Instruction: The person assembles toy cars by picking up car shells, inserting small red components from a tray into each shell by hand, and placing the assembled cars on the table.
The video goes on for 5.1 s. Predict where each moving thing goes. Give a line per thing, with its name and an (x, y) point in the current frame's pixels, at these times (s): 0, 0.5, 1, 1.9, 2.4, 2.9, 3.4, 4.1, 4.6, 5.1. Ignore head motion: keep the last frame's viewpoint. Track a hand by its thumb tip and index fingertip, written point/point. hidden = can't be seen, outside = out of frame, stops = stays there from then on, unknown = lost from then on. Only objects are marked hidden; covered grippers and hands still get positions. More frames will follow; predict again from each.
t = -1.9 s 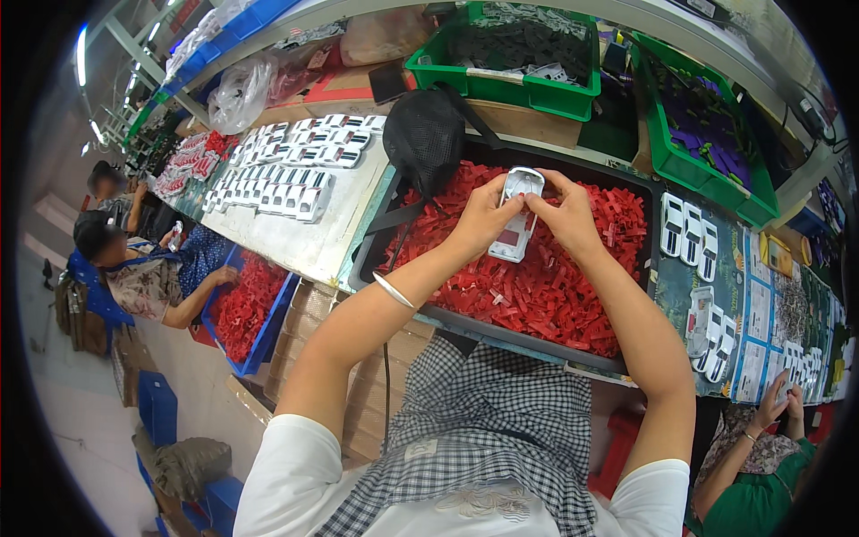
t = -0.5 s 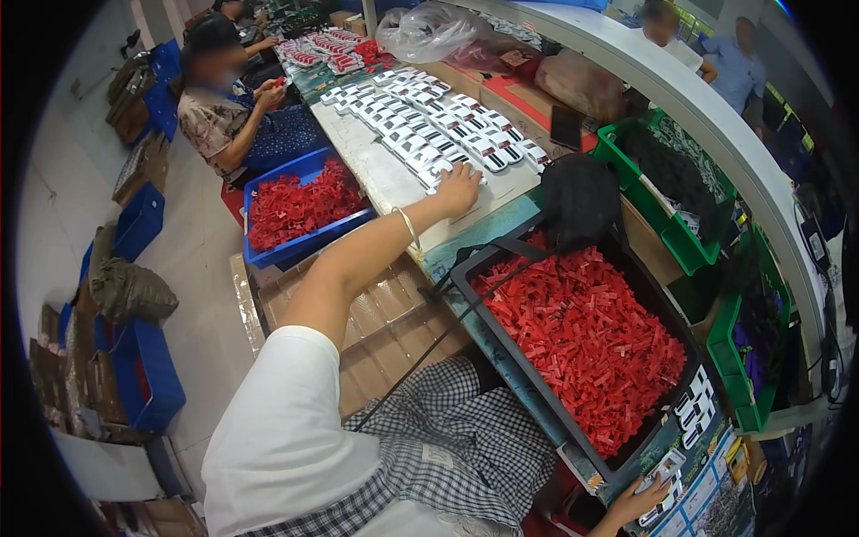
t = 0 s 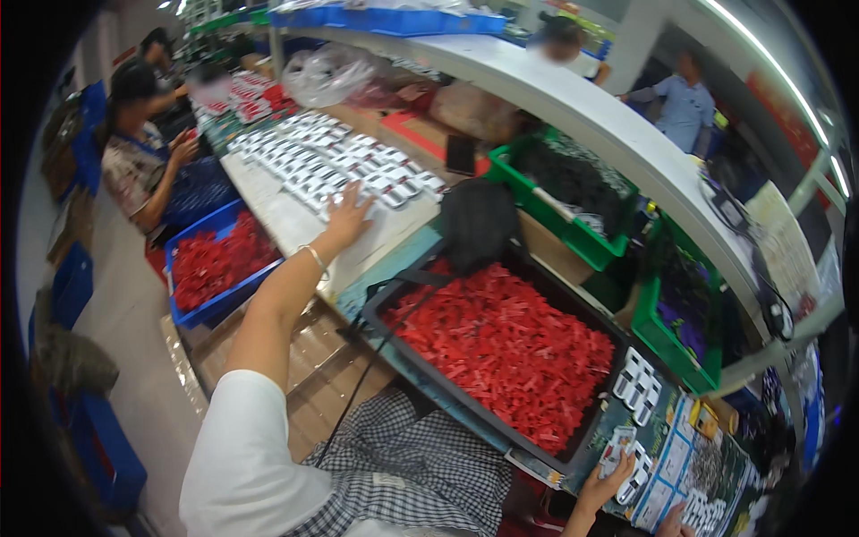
white toy car shell: (349, 203) (369, 223) stops
white toy car shell: (616, 452) (618, 455) (623, 458) (533, 336) (530, 311) (524, 307) (519, 304) (539, 319) stops
left hand: (367, 227)/(369, 199) (283, 350)/(287, 336) (332, 426)/(337, 415) (541, 323)/(540, 329) (522, 276)/(536, 294) (515, 270)/(524, 287) (509, 268)/(521, 282) (529, 285)/(545, 302) (535, 294)/(544, 306) (532, 295)/(541, 304)
right hand: (603, 471)/(625, 453) (592, 476)/(621, 466) (606, 474)/(628, 468) (565, 345)/(571, 328) (547, 353)/(549, 344) (524, 355)/(529, 350) (546, 312)/(550, 311) (527, 328)/(529, 326) (538, 320)/(541, 314) (534, 319)/(539, 313)

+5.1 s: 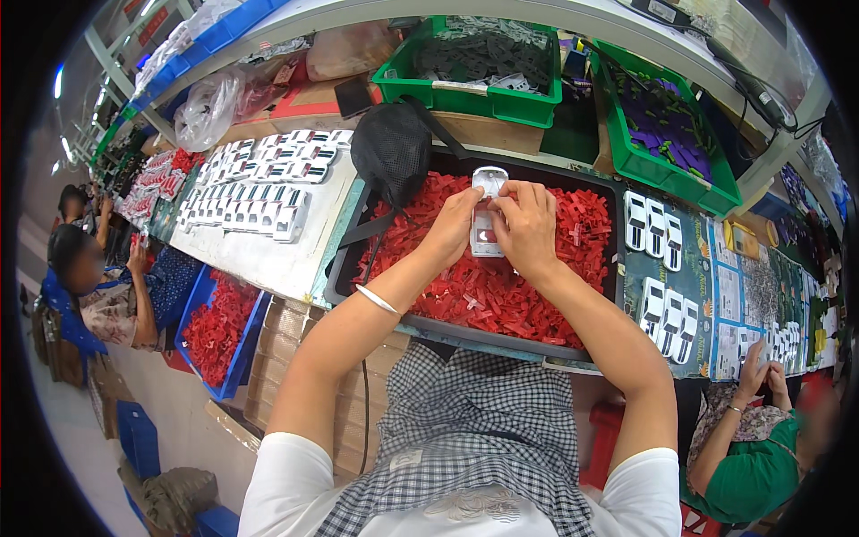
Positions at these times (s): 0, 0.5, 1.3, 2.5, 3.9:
white toy car shell: (489, 212) (486, 215) (490, 220) (283, 214) (295, 216)
white toy car shell: (652, 309) (652, 309) (652, 309) (646, 305) (568, 289)
left hand: (481, 189)/(497, 193) (492, 201)/(499, 197) (493, 210)/(497, 201) (265, 218)/(267, 198) (531, 296)/(561, 256)
right hand: (497, 213)/(498, 205) (501, 208)/(518, 172) (499, 210)/(505, 193) (615, 334)/(638, 296) (587, 277)/(577, 261)

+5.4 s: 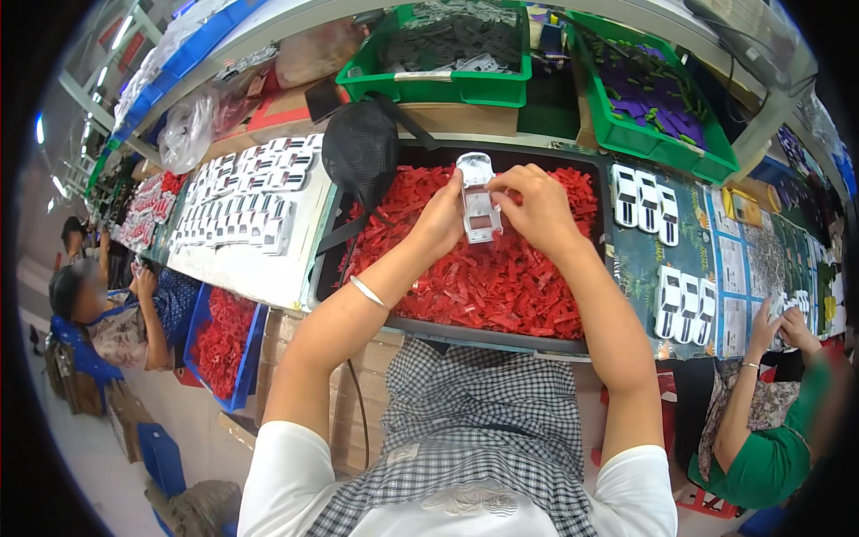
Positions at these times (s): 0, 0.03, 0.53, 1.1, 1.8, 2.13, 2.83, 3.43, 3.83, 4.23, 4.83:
white toy car shell: (478, 197) (475, 196) (450, 182) (472, 194) (469, 198) (479, 201) (480, 201) (469, 217) (474, 213) (468, 218) (481, 211)
small red plastic component: hidden hidden (501, 225) (475, 207) (466, 204) (477, 205) hidden hidden hidden hidden hidden
left hand: (454, 170)/(485, 178) (452, 169)/(482, 176) (422, 156)/(452, 161) (451, 167)/(477, 171) (452, 170)/(478, 176) (464, 173)/(488, 180) (484, 187)/(492, 187) (477, 201)/(482, 207) (478, 199)/(486, 204) (471, 204)/(479, 205) (481, 200)/(487, 203)
right hand: (499, 196)/(496, 187) (498, 204)/(495, 194) (519, 239)/(504, 226) (479, 197)/(486, 188) (480, 210)/(483, 202) (489, 200)/(488, 193) (490, 193)/(498, 153) (478, 199)/(480, 178) (483, 195)/(488, 173) (478, 200)/(481, 177) (487, 196)/(487, 173)

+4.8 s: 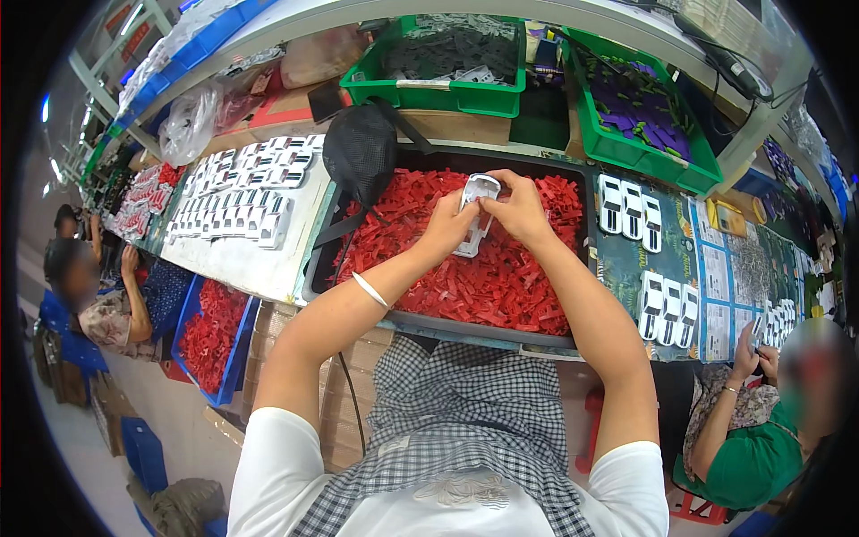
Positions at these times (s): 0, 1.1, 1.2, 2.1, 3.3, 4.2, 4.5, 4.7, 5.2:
white toy car shell: (475, 213) (305, 218) (304, 216) hidden hidden hidden hidden hidden hidden
white toy car shell: (651, 305) (665, 320) (660, 315) (638, 299) (439, 185) (451, 187) (451, 185) (455, 189) (464, 194)
left hand: (476, 203)/(482, 206) (316, 223)/(302, 205) (310, 224)/(296, 206) (403, 250)/(407, 219) (432, 164)/(442, 171) (437, 161)/(463, 161) (438, 156)/(462, 157) (444, 159)/(469, 159) (465, 171)/(479, 169)
right hand: (481, 199)/(483, 177) (638, 304)/(659, 287) (641, 305)/(663, 285) (637, 310)/(649, 291) (478, 220)/(478, 215) (464, 208)/(463, 187) (469, 200)/(466, 188) (470, 198)/(467, 188) (478, 188)/(478, 178)

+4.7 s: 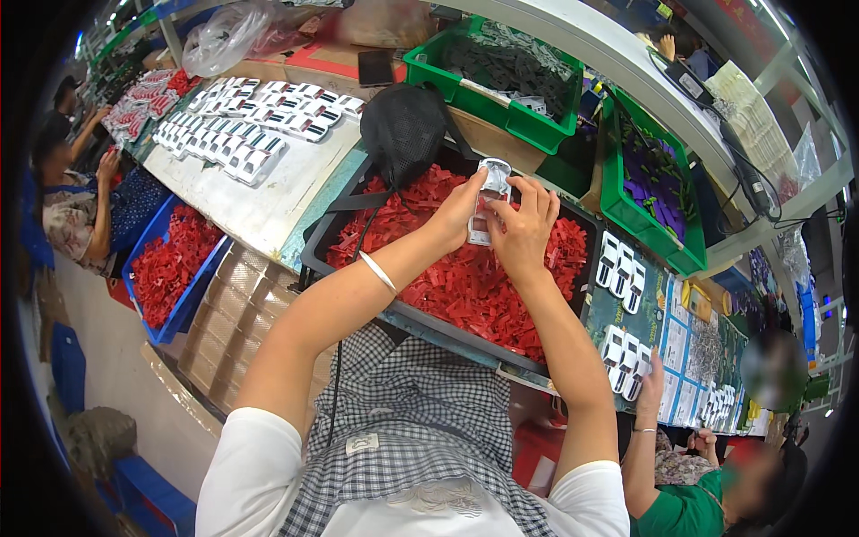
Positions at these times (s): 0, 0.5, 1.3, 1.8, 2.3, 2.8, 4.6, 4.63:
white toy car shell: (489, 201) (494, 209) (495, 219) (500, 213) (308, 138) (282, 153) hidden hidden
white toy car shell: (612, 354) (612, 354) (612, 354) (612, 354) (610, 342) (610, 368) (483, 212) (484, 213)
left hand: (482, 169)/(503, 178) (498, 187)/(508, 190) (501, 207)/(500, 202) (500, 207)/(497, 195) (326, 158)/(312, 132) (293, 162)/(292, 142) (495, 178)/(504, 194) (496, 180)/(505, 195)
right hand: (494, 214)/(496, 204) (505, 208)/(510, 199) (506, 205)/(513, 193) (511, 203)/(518, 187) (600, 331)/(623, 320) (601, 375)/(624, 361) (497, 218)/(497, 211) (496, 220)/(495, 211)

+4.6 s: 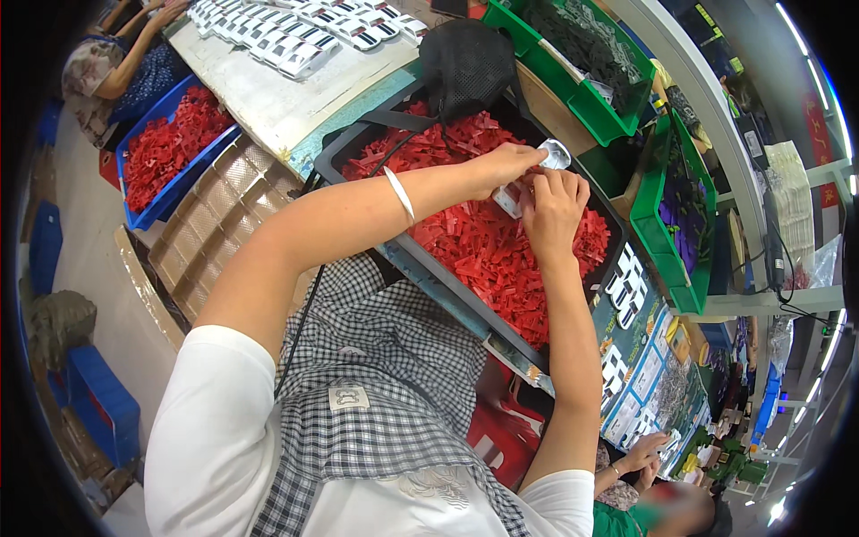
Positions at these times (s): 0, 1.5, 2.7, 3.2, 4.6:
white toy car shell: (533, 177) (536, 184) (333, 72) (328, 74) (390, 92)
left hand: (545, 150)/(547, 168) (542, 180)/(539, 178) (343, 85)/(346, 67) (366, 76)/(371, 55) outside
right hand: (533, 190)/(536, 181) (550, 179)/(561, 169) (535, 212)/(536, 206) (538, 199)/(543, 193) (633, 354)/(631, 346)

